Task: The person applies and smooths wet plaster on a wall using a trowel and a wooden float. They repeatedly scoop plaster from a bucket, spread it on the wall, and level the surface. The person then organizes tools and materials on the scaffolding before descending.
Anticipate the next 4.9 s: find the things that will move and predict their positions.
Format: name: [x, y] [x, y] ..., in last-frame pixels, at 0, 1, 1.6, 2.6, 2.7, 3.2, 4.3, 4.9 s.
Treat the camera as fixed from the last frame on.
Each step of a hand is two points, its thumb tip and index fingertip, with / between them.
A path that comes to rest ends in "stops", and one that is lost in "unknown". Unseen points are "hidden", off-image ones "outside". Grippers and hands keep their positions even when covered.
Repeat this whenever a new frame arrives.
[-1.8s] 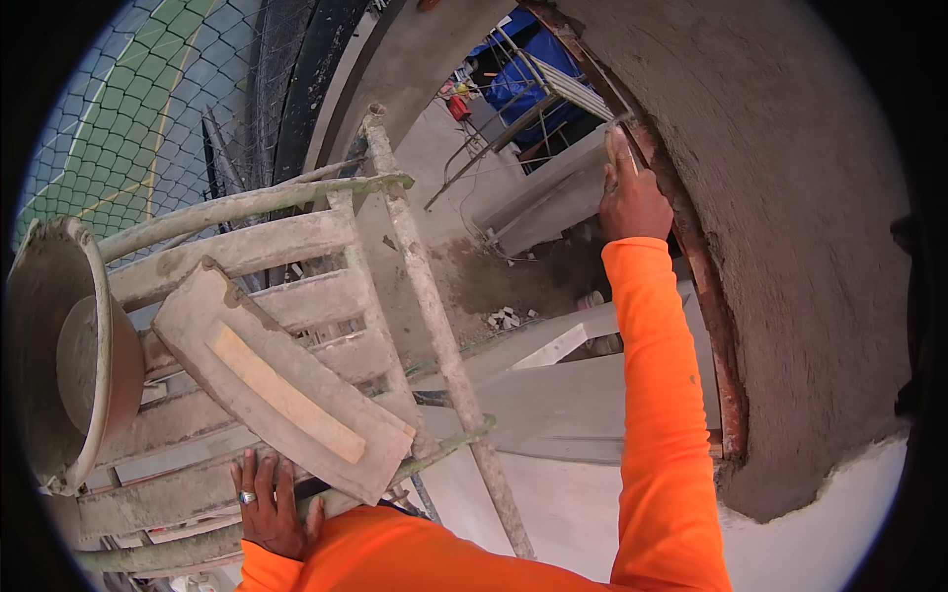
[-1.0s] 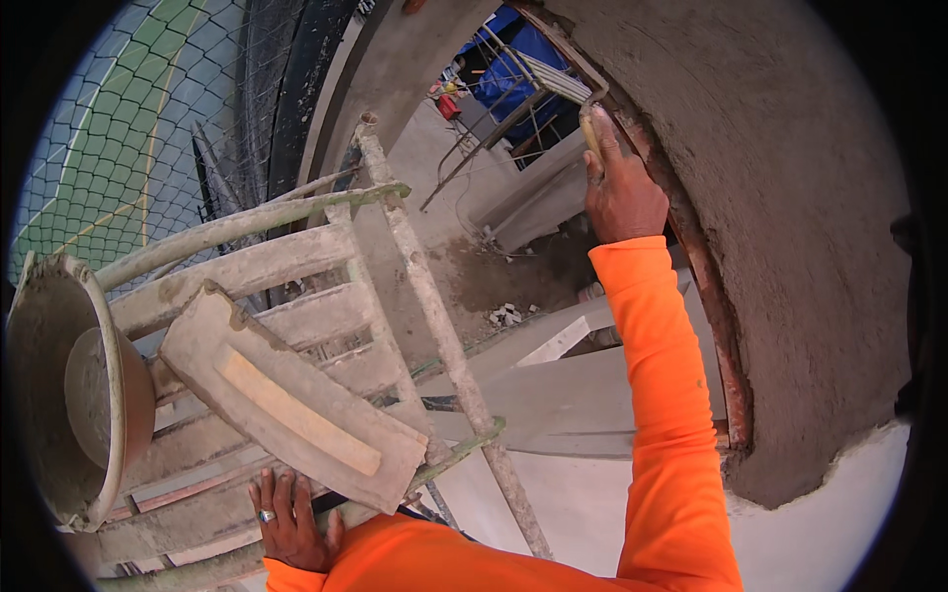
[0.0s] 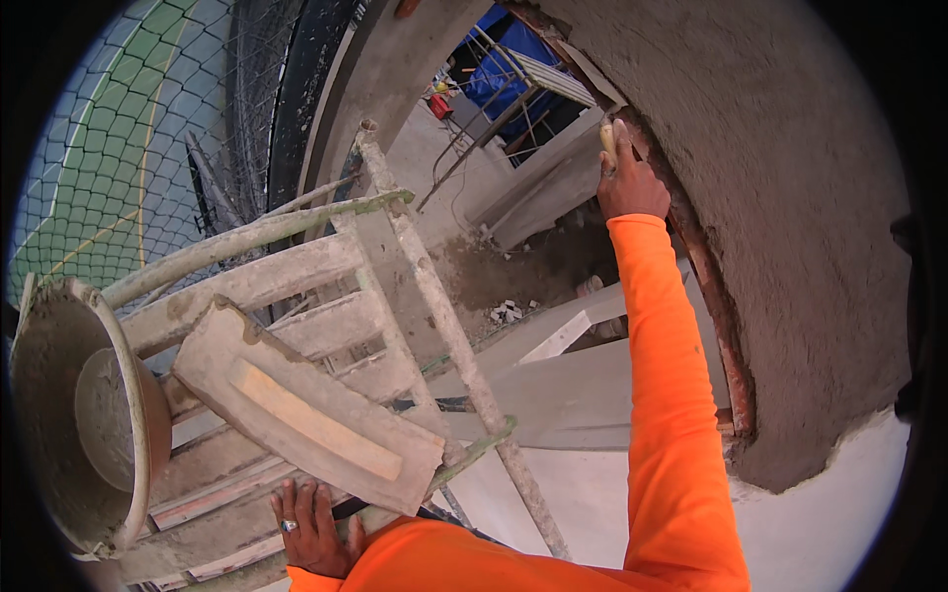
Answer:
steel trowel with wooden handle: [606, 98] [561, 62] [533, 31] [507, 7] outside outside [524, 17] [551, 40]
right hand: [604, 154]/[621, 120] [567, 117]/[584, 90] [539, 81]/[554, 57] [509, 41]/[521, 19] [502, 32]/[515, 13] [492, 17]/outside [514, 53]/[528, 34] [546, 81]/[563, 59]

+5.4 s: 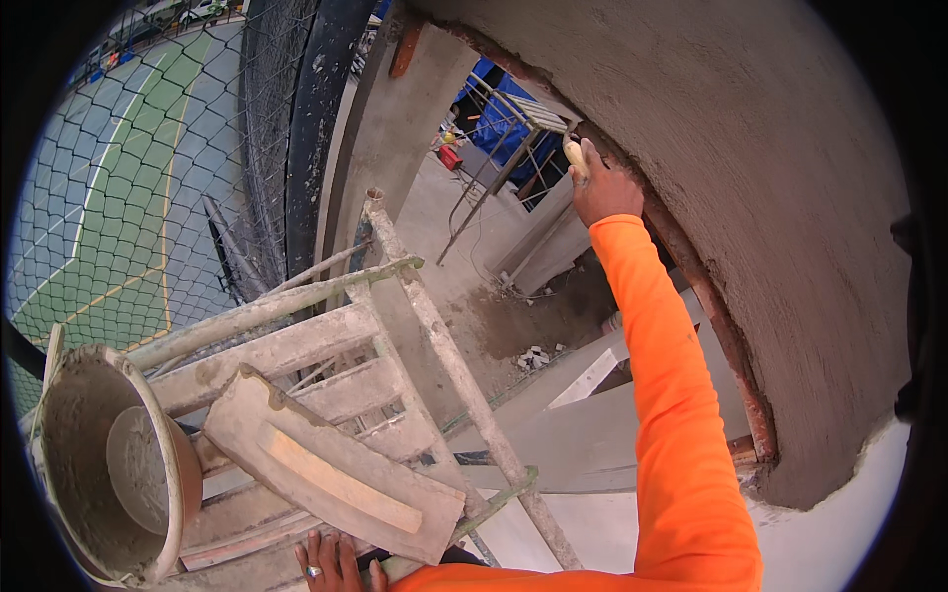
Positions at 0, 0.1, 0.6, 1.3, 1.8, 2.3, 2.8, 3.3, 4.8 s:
steel trowel with wooden handle: [563, 118] [567, 123] [578, 131] [569, 129] [594, 147] [581, 143] [599, 156] [671, 251] [735, 375]
right hand: [568, 168]/[581, 141] [575, 176]/[586, 146] [583, 185]/[600, 155] [576, 187]/[593, 167] [601, 207]/[621, 190] [594, 208]/[614, 188] [609, 221]/[631, 212] [660, 319]/[681, 301] [713, 441]/[727, 443]

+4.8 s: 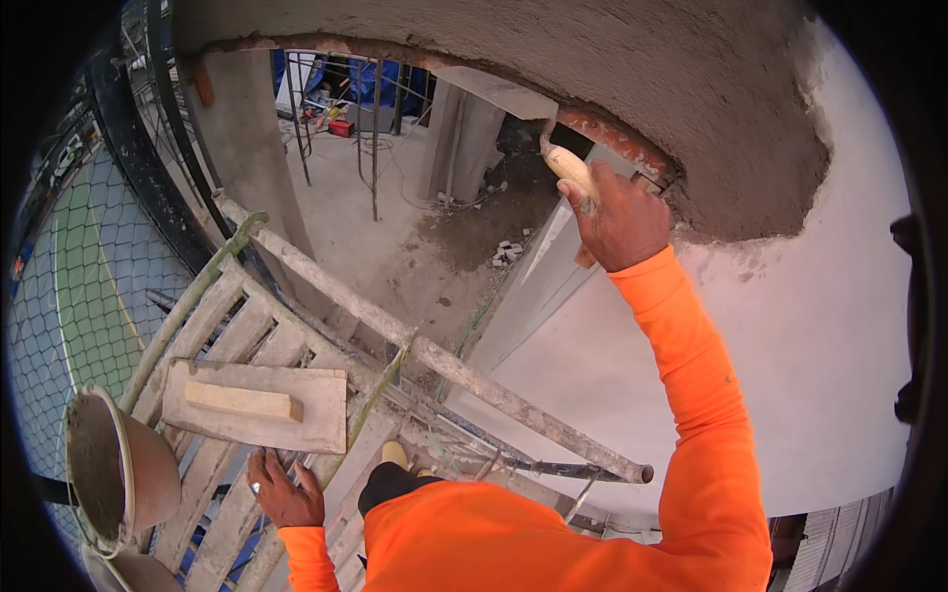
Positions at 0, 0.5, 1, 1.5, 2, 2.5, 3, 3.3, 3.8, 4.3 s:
steel trowel with wooden handle: [530, 107] [485, 152] [532, 108] [556, 111] [566, 163] [608, 161] [646, 161] [635, 174] [513, 325] [576, 266]
left hand: [294, 469]/[267, 451] [296, 469]/[269, 451] [295, 469]/[268, 451] [294, 470]/[268, 451] [291, 467]/[265, 450] [289, 465]/[265, 448] [287, 464]/[263, 447] [287, 463]/[263, 446] [479, 430]/[472, 399] [549, 306]/[532, 304]
right hand: [563, 190]/[600, 187] [555, 198]/[594, 192] [564, 195]/[605, 200] [579, 201]/[617, 204] [613, 236]/[651, 226] [641, 244]/[680, 249] [663, 249]/[696, 260] [646, 256]/[674, 271] [473, 412]/[469, 402] [499, 456]/[510, 438]

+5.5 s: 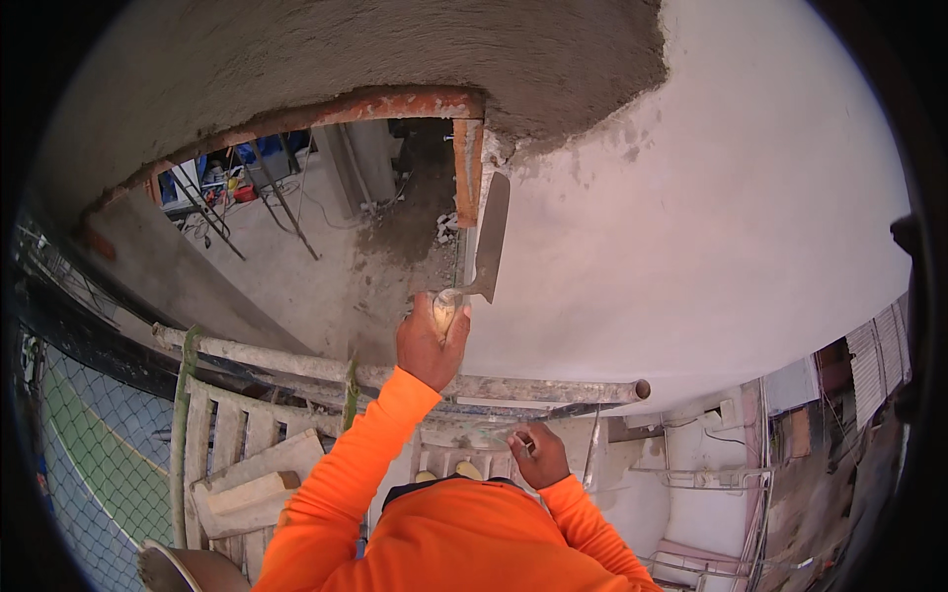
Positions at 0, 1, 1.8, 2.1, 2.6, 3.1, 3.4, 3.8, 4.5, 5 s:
steel trowel with wooden handle: [483, 263] [466, 136] [487, 153] [496, 156] [528, 242] [386, 373] [377, 402] [345, 458] [296, 501] [281, 265]
left hand: [468, 311]/[445, 307] [472, 428]/[456, 405] [468, 440]/[457, 420] [458, 441]/[447, 421] [458, 445]/[447, 428] [439, 422]/[426, 400] [441, 446]/[423, 425] [413, 482]/[398, 465] [357, 521]/[351, 507] [336, 569]/[307, 550]
right hand: [510, 441]/[514, 429] [581, 161]/[584, 147] [587, 151]/[583, 144] [594, 159]/[588, 155] [596, 262]/[599, 254] [434, 444]/[426, 415] [435, 451]/[420, 424] [412, 486]/[390, 463] [371, 532]/[340, 506] [325, 345]/[326, 315]

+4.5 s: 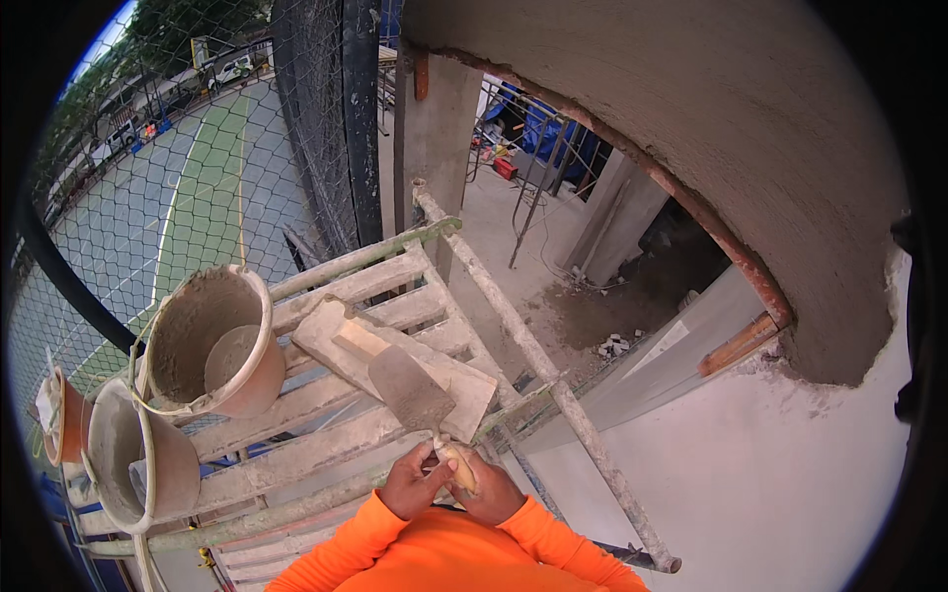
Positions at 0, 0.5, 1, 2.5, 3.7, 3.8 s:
steel trowel with wooden handle: [424, 406] [623, 280] [658, 216] [524, 101] stops
left hand: [455, 466]/[454, 452] [381, 475]/[373, 440] [371, 457]/[362, 435] [399, 454]/[385, 433] stops
right hand: [449, 483]/[451, 445] [593, 350]/[613, 335] [658, 260]/[666, 256] [577, 136]/[551, 114] [564, 125]/[571, 121] [564, 126]/[571, 121]

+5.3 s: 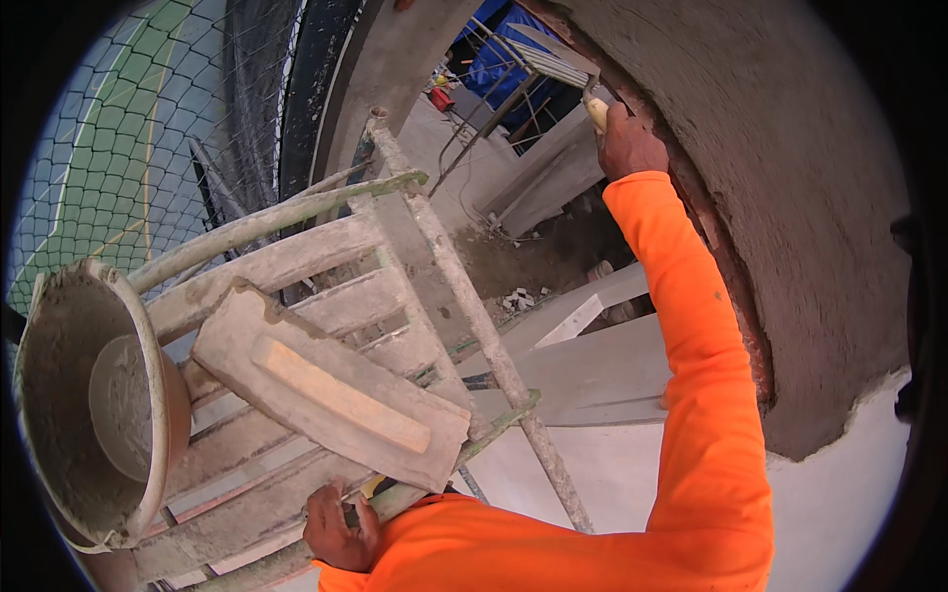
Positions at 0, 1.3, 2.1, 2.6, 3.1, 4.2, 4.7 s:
steel trowel with wooden handle: [578, 67] [633, 103] [633, 117] [658, 134] [599, 92] [541, 59] [358, 263]
right hand: [620, 126]/[628, 123] [643, 162]/[657, 161] [650, 186]/[662, 184] [665, 203]/[675, 199] [612, 158]/[632, 153] [527, 92]/[546, 89] [401, 337]/[425, 314]

